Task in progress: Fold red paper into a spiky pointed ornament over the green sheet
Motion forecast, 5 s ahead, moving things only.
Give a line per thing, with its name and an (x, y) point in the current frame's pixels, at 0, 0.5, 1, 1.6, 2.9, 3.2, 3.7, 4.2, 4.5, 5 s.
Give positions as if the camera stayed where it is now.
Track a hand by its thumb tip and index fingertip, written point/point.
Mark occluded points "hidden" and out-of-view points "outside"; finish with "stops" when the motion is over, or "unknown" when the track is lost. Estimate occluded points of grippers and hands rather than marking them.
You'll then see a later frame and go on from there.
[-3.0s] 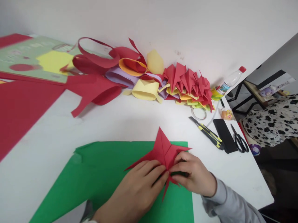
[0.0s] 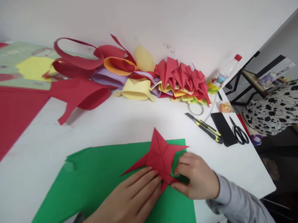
red spiky folded paper ornament: (160, 157) (160, 158) (160, 158) (160, 155) (161, 154) (162, 154) (162, 154) (160, 156) (159, 157) (157, 168)
left hand: (150, 200)/(165, 192) (161, 208)/(167, 193) (165, 200)/(172, 186) (175, 200)/(177, 177) (175, 199)/(173, 168) (170, 196)/(173, 167) (167, 194)/(174, 167) (172, 196)/(173, 169) (170, 193)/(170, 170) (148, 168)/(152, 169)
right hand: (170, 184)/(177, 179) (175, 169)/(176, 168) (168, 156)/(173, 144) (173, 146)/(177, 134) (173, 159)/(164, 153) (180, 159)/(165, 153) (180, 162)/(165, 154) (179, 161)/(163, 158) (180, 159)/(164, 157) (177, 161)/(165, 162)

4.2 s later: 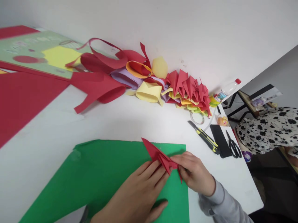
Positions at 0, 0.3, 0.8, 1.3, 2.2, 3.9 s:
red spiky folded paper ornament: (163, 159) (161, 159) (159, 169) (158, 169) (162, 170) (165, 168)
left hand: (171, 200)/(172, 173) (169, 197)/(170, 173) (152, 168)/(153, 170) (138, 171)/(151, 164) (154, 192)/(160, 178) (166, 197)/(169, 182)
right hand: (180, 165)/(167, 160) (181, 163)/(168, 159) (178, 165)/(167, 164) (174, 176)/(167, 170) (171, 178)/(163, 172) (187, 163)/(181, 161)

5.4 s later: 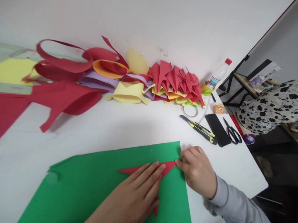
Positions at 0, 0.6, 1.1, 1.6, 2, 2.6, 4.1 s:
red spiky folded paper ornament: (157, 171) (155, 176) (156, 177) (154, 176) (152, 177) (155, 176) (154, 172)
left hand: (152, 194)/(166, 178) (143, 185)/(154, 179) (149, 191)/(156, 185) (142, 182)/(149, 184) (142, 181)/(147, 183) (147, 179)/(151, 185) (129, 171)/(130, 181)
right hand: (180, 162)/(176, 165) (162, 186)/(152, 178) (159, 184)/(152, 183) (157, 176)/(152, 176) (153, 182)/(151, 175) (156, 177)/(154, 176) (161, 158)/(164, 167)

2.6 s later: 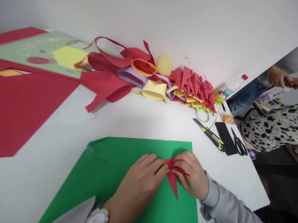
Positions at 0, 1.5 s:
left hand: (164, 170)/(166, 176) (150, 159)/(148, 169)
right hand: (174, 169)/(170, 168) (176, 153)/(176, 162)

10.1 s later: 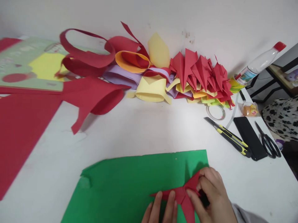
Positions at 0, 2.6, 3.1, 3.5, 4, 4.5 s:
red spiky folded paper ornament: (184, 194) (190, 189) (190, 190) (190, 190) (190, 190) (194, 196)
right hand: (191, 185)/(198, 196) (196, 186)/(201, 188) (192, 187)/(203, 191) (189, 187)/(204, 187) (190, 183)/(203, 185) (220, 181)/(210, 182)

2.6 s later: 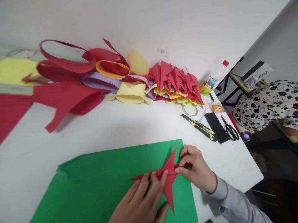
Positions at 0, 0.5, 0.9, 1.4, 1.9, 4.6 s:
red spiky folded paper ornament: (169, 173) (168, 174) (168, 174) (168, 174) (170, 175) (166, 182)
right hand: (174, 170)/(177, 170) (170, 171)/(179, 171) (168, 171)/(180, 169) (168, 168)/(180, 168) (188, 156)/(184, 164) unknown

